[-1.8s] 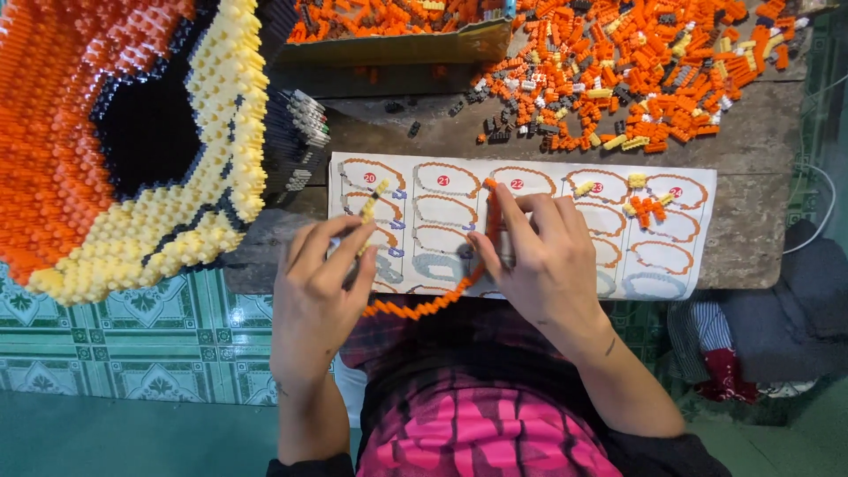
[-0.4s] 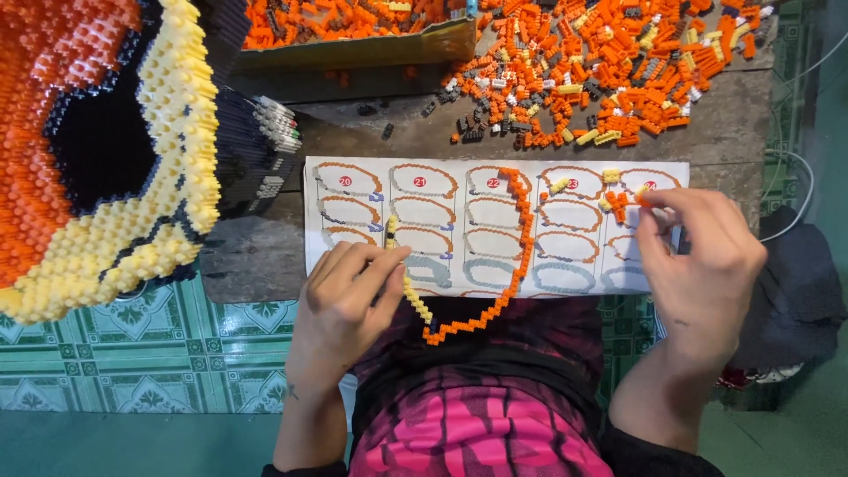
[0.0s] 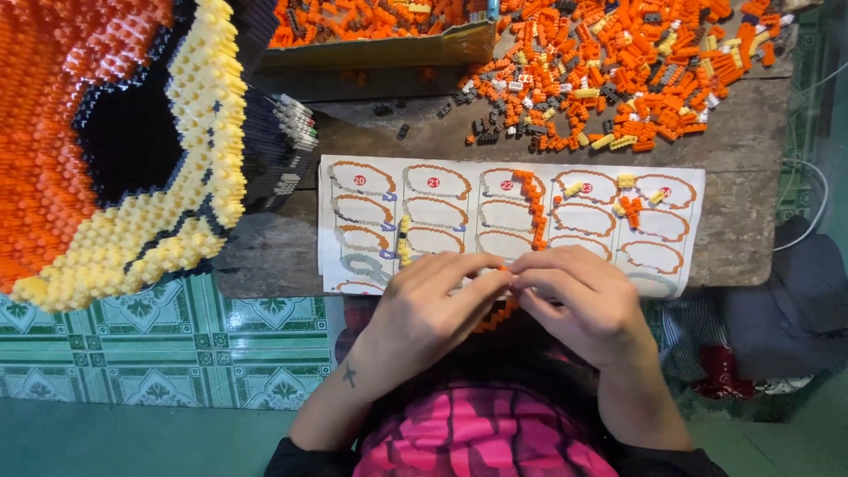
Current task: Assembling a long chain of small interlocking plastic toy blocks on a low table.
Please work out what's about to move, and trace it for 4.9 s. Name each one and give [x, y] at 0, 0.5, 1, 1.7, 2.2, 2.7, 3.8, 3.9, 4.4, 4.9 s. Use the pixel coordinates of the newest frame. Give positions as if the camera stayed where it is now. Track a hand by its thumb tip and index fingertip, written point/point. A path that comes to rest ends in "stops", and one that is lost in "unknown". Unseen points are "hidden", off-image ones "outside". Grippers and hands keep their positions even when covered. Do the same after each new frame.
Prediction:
orange and yellow block chain: [504, 311] [517, 298] [514, 301] [520, 321] [517, 323] stops
small orange block: [510, 276] [413, 231] [418, 240] [464, 199] stops
left hand: [501, 279]/[513, 271] [411, 239]/[412, 238] [417, 246]/[416, 250] [453, 207]/[460, 206] [458, 204]/[460, 203] [459, 206]/[462, 200] [464, 206]/[467, 203] stops
right hand: [513, 274]/[511, 282] [532, 191]/[546, 178] [516, 181]/[514, 174] [487, 209]/[483, 203] stops

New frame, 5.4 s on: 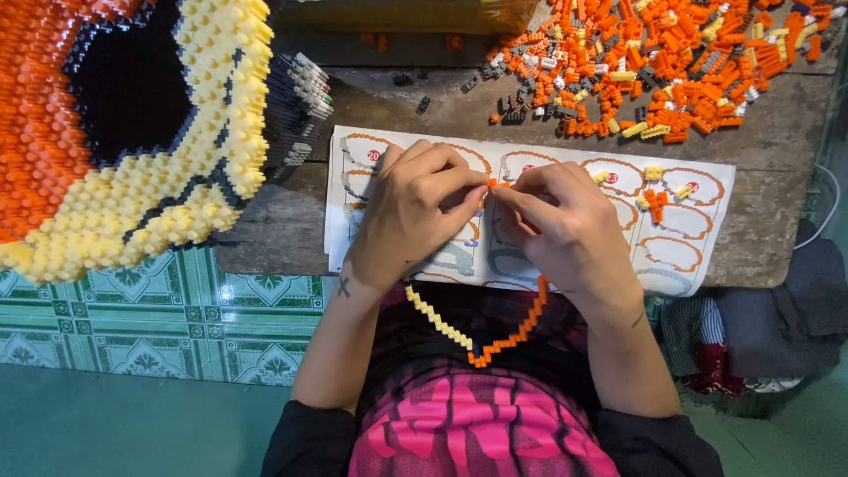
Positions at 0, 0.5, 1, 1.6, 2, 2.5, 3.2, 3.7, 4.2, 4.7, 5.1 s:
orange and yellow block chain: [535, 315] [537, 314] [510, 338] [503, 216] [531, 311] [528, 311] [531, 313] stops
small orange block: hidden hidden hidden hidden [471, 229] [460, 183] stops
left hand: [487, 189]/[485, 188] [551, 192]/[539, 183] [699, 198]/[685, 204] [640, 298]/[641, 287] [471, 229]/[473, 221] [456, 186]/[460, 183] [457, 197]/[462, 188] stops
right hand: [503, 199]/[497, 190] [511, 193]/[502, 189] [503, 192]/[497, 187] [499, 199]/[495, 188] [502, 187]/[492, 181] [494, 190]/[498, 159] [498, 191]/[488, 181] [493, 188]/[481, 179] [485, 187]/[475, 181] [486, 192]/[473, 184] [489, 192]/[472, 186]

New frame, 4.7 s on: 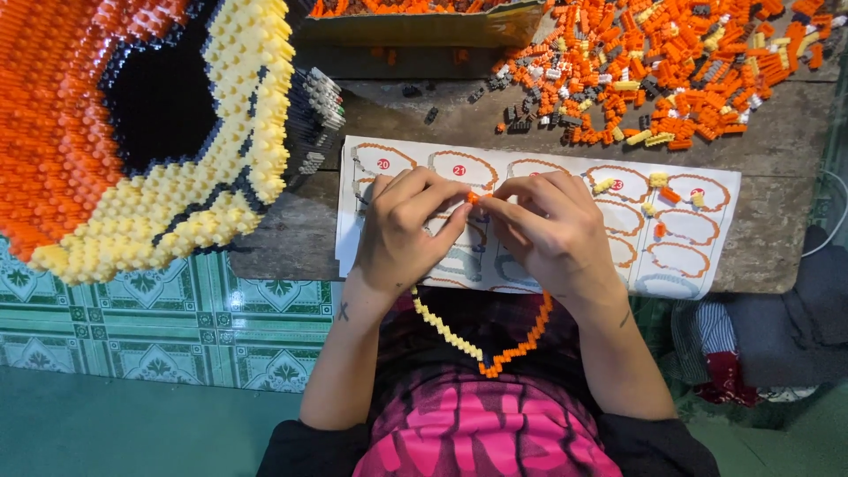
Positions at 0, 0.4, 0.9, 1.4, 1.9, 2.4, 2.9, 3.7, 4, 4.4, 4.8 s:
small orange block: [501, 127] [501, 127] [501, 127] [501, 127] [501, 127] [501, 127] [501, 127] [501, 127] [501, 127] [499, 130] [430, 123]
left hand: [467, 205]/[472, 195] [467, 205]/[472, 195] [465, 205]/[471, 197] [467, 203]/[474, 195] [467, 203]/[473, 197] [467, 203]/[473, 197] [469, 204]/[473, 199] [469, 203]/[472, 200] [470, 203]/[472, 198] [489, 138]/[493, 129] [428, 133]/[431, 111]

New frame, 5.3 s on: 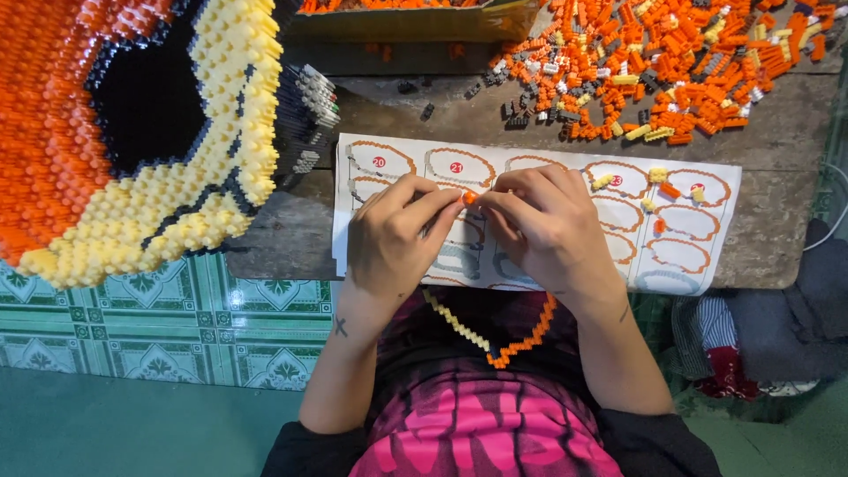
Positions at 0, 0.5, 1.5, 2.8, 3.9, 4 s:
orange and yellow block chain: [545, 323] [542, 324] [539, 323] [524, 325] stops
left hand: [460, 204]/[459, 197] [455, 207]/[458, 201] [455, 206]/[457, 204] [455, 205]/[460, 204] [399, 311]/[385, 326] [408, 314]/[420, 317]
right hand: [487, 202]/[478, 193] [485, 202]/[472, 194] [486, 203]/[468, 194] [482, 210]/[471, 202] [523, 290]/[520, 272] [523, 297]/[520, 277]

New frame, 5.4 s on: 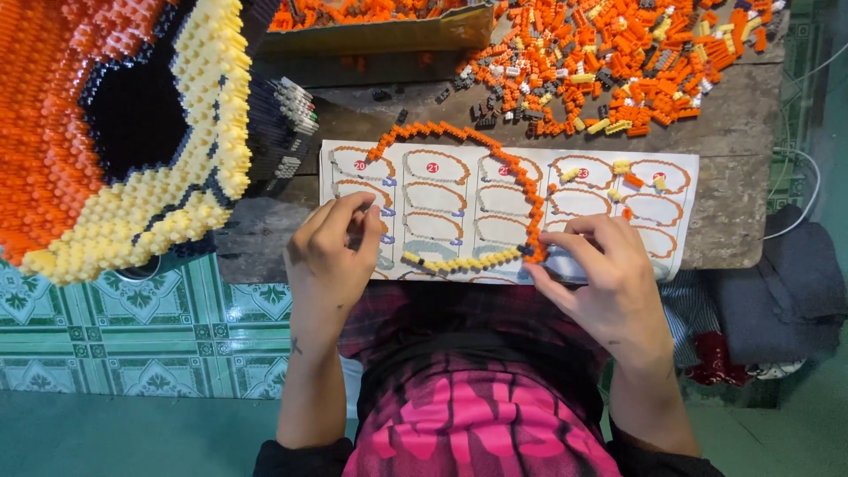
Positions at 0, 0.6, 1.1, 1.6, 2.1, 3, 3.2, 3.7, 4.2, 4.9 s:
orange and yellow block chain: [535, 219] [558, 213] [549, 215] [553, 238] [519, 263] [524, 297] [524, 298] [510, 316] [514, 308] [517, 313]
small yellow block: [615, 195] [615, 195] [615, 195] [615, 195] [615, 195] [610, 201] [602, 204] [482, 235] [421, 206] [443, 198]
left hand: [371, 216]/[371, 199] [362, 209]/[366, 198] [376, 203]/[366, 190] [377, 174]/[375, 172] [400, 185]/[398, 181] [436, 195]/[441, 186] [437, 214]/[446, 187] [462, 258]/[480, 232] [426, 212]/[431, 203] [438, 206]/[440, 203]
right hand: [532, 268]/[544, 234] [563, 260]/[574, 228] [552, 249]/[560, 228] [536, 287]/[553, 268] [473, 323]/[492, 314] [615, 210]/[621, 194] [607, 214]/[611, 199] [503, 251]/[488, 246] [461, 206]/[459, 200] [462, 198]/[455, 196]

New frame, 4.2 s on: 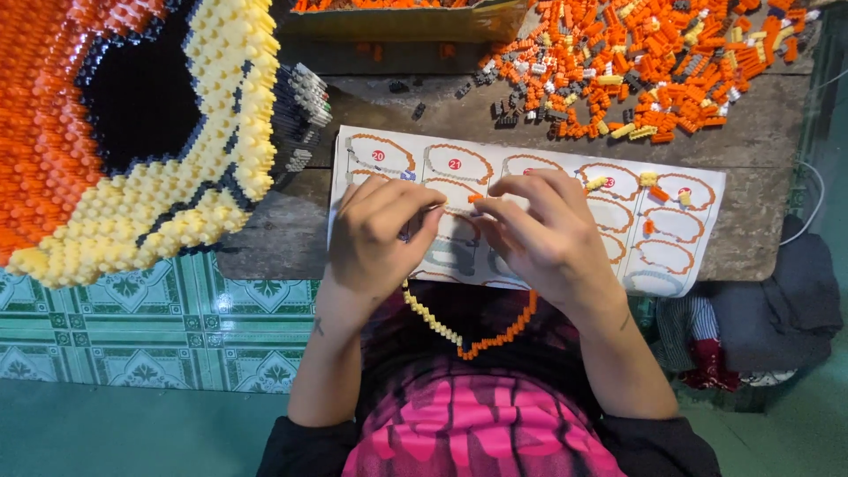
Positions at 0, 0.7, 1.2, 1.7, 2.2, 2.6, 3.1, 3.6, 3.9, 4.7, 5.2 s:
small yellow block: [439, 204] [461, 197] [460, 200] [461, 200] [461, 200] [461, 199] [462, 200] [462, 201] [461, 202] [458, 200] hidden
long yellow block: [595, 183] [595, 183] [595, 183] [595, 183] [595, 183] [595, 183] [595, 183] [595, 183] [595, 183] [529, 172] [490, 166]
left hand: [440, 209]/[446, 201] [453, 204]/[455, 201] [454, 204]/[457, 201] [454, 205]/[457, 202] [455, 202]/[457, 201] [454, 203]/[457, 200] [458, 201]/[459, 199] [461, 199]/[456, 197] [461, 198]/[457, 197] [602, 179]/[618, 184] [494, 169]/[489, 152]
right hand: [478, 205]/[477, 200] [479, 197]/[472, 194] [476, 203]/[465, 196] [478, 201]/[464, 195] [480, 201]/[468, 195] [481, 199]/[464, 191] [476, 208]/[468, 199] [473, 212]/[471, 208] [469, 213]/[470, 208] [513, 245]/[508, 199] [494, 219]/[487, 178]

